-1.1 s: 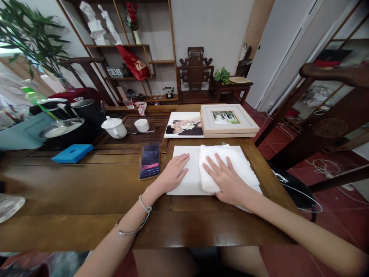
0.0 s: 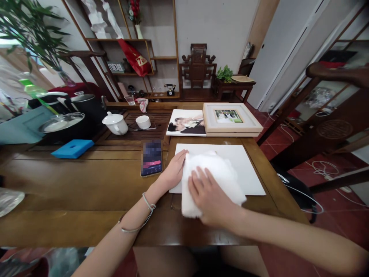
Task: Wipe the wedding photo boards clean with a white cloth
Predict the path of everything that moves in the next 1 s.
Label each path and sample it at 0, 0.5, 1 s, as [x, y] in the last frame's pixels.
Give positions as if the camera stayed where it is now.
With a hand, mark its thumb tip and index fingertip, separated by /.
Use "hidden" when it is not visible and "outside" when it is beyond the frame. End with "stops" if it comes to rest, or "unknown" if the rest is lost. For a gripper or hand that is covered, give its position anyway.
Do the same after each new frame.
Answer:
white cloth: [211, 182] [209, 167] [219, 184]
right hand: [197, 208]/[189, 177] [192, 184]/[191, 161] [198, 197]/[198, 177]

